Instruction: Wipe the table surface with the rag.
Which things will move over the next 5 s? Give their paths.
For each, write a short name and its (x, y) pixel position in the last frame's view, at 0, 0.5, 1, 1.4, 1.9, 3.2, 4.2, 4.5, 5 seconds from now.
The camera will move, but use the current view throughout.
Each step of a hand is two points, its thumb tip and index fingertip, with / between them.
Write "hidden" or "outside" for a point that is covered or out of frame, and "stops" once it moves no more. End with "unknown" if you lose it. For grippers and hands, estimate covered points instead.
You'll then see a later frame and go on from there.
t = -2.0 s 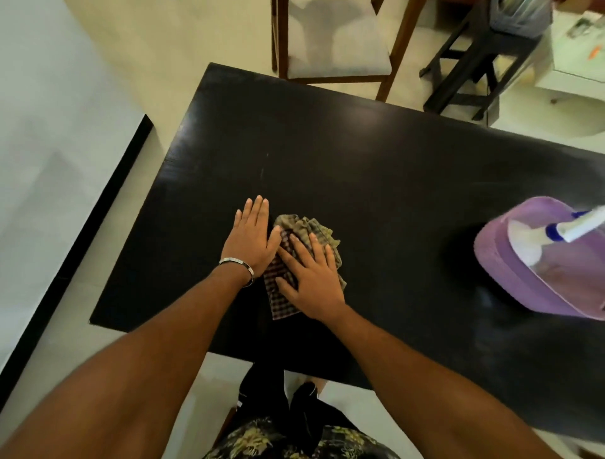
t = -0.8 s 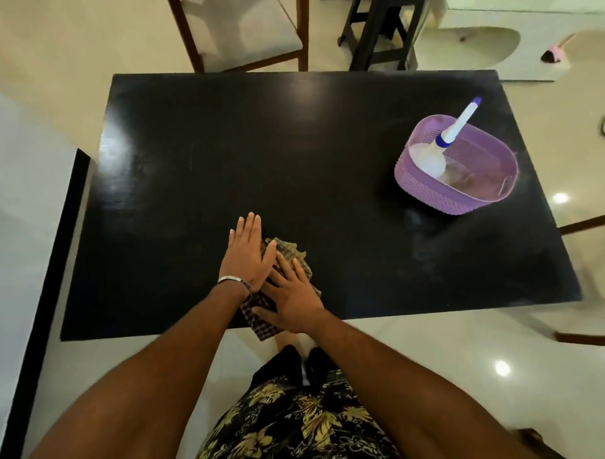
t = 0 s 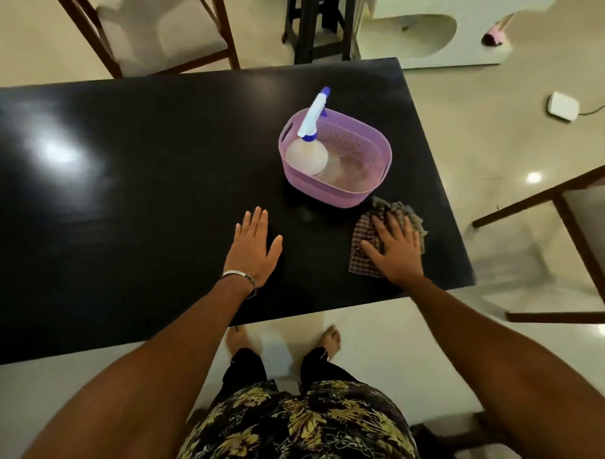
checkered rag: (385, 237) (341, 276) (435, 265) (426, 249) (297, 233) (428, 234) (422, 161) (410, 125) (400, 96)
left hand: (277, 235)/(263, 210) (322, 240)/(305, 216) (315, 236)/(299, 213) (289, 234)/(274, 210) (226, 236)/(209, 214) (413, 232)/(392, 206) (424, 166)/(401, 148) (419, 146)/(393, 133) (415, 118)/(388, 109)
right hand: (364, 241)/(377, 217) (314, 296)/(318, 265) (422, 279)/(419, 256) (407, 246)/(422, 229) (279, 239)/(286, 213) (413, 247)/(407, 220) (416, 172)/(407, 152) (408, 136)/(395, 119) (399, 107)/(382, 95)

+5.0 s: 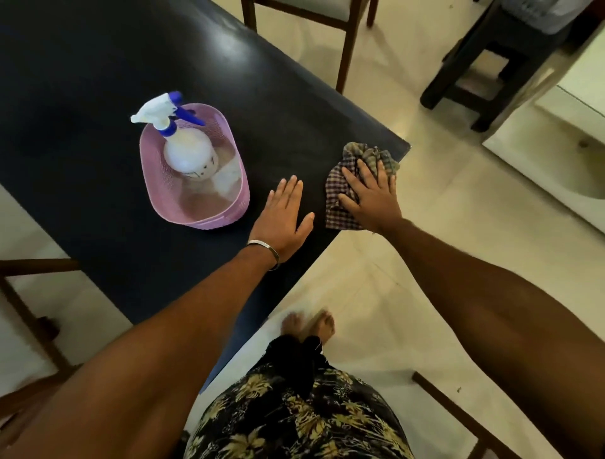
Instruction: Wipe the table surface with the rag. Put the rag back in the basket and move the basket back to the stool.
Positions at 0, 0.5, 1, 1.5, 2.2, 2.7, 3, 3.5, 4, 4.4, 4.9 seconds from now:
checkered rag: (358, 184) (365, 144) (322, 119) (275, 151) (288, 175) (299, 172) (301, 182) (294, 181) (273, 162) (190, 161) (208, 188)
left hand: (309, 212)/(298, 180) (311, 165)/(296, 139) (283, 144)/(260, 126) (276, 167)/(253, 164) (286, 182)/(270, 200) (293, 178)/(283, 185) (290, 187)/(284, 187) (283, 197)/(277, 186) (244, 180)/(251, 167) (151, 165)/(155, 155) (172, 188)/(179, 181)
right hand: (341, 193)/(346, 168) (346, 154)/(346, 131) (308, 134)/(302, 111) (293, 194)/(261, 176) (278, 164)/(274, 148) (295, 156)/(284, 157) (294, 161)/(281, 159) (290, 163)/(279, 166) (279, 127)/(264, 135) (193, 131)/(181, 142) (203, 179)/(199, 182)

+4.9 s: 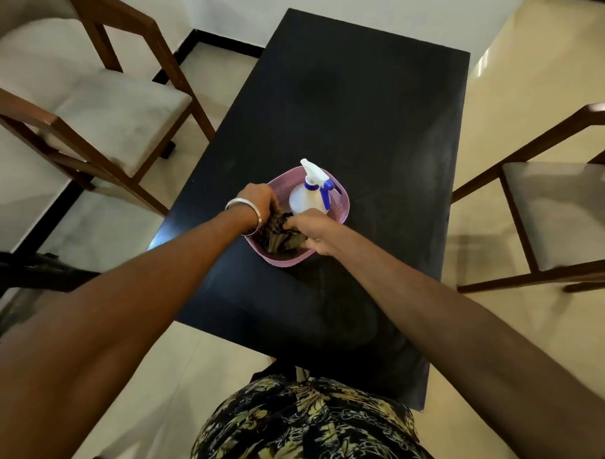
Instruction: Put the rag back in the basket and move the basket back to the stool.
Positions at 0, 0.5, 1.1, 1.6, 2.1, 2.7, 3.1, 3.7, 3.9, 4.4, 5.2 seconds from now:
checkered rag: (281, 234) (279, 240) (278, 236) (278, 236) (259, 235) (135, 261) outside outside outside outside outside
pink plastic basket with spray bottle: (296, 217) (296, 217) (296, 217) (294, 218) (277, 218) (153, 242) (5, 278) outside outside outside outside
left hand: (269, 207)/(279, 209) (269, 217)/(269, 217) (217, 218)/(214, 214) (268, 249)/(268, 249) (236, 250)/(241, 244) (105, 290)/(119, 284) outside outside outside outside outside
right hand: (284, 228)/(283, 225) (283, 239)/(279, 239) (344, 206)/(341, 204) (329, 208)/(331, 201) (316, 205)/(315, 196) (193, 225)/(191, 208) (51, 254)/(54, 234) outside outside outside outside

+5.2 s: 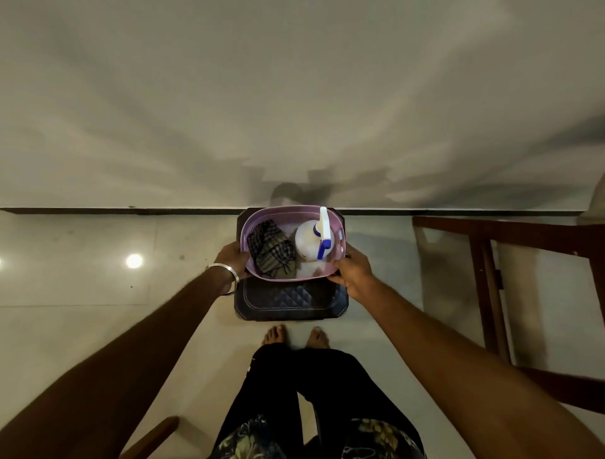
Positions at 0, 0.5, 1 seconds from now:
left hand: (248, 255)/(254, 252) (246, 260)/(252, 256) (257, 282)/(260, 292)
right hand: (330, 253)/(332, 246) (325, 260)/(328, 249) (337, 288)/(336, 284)

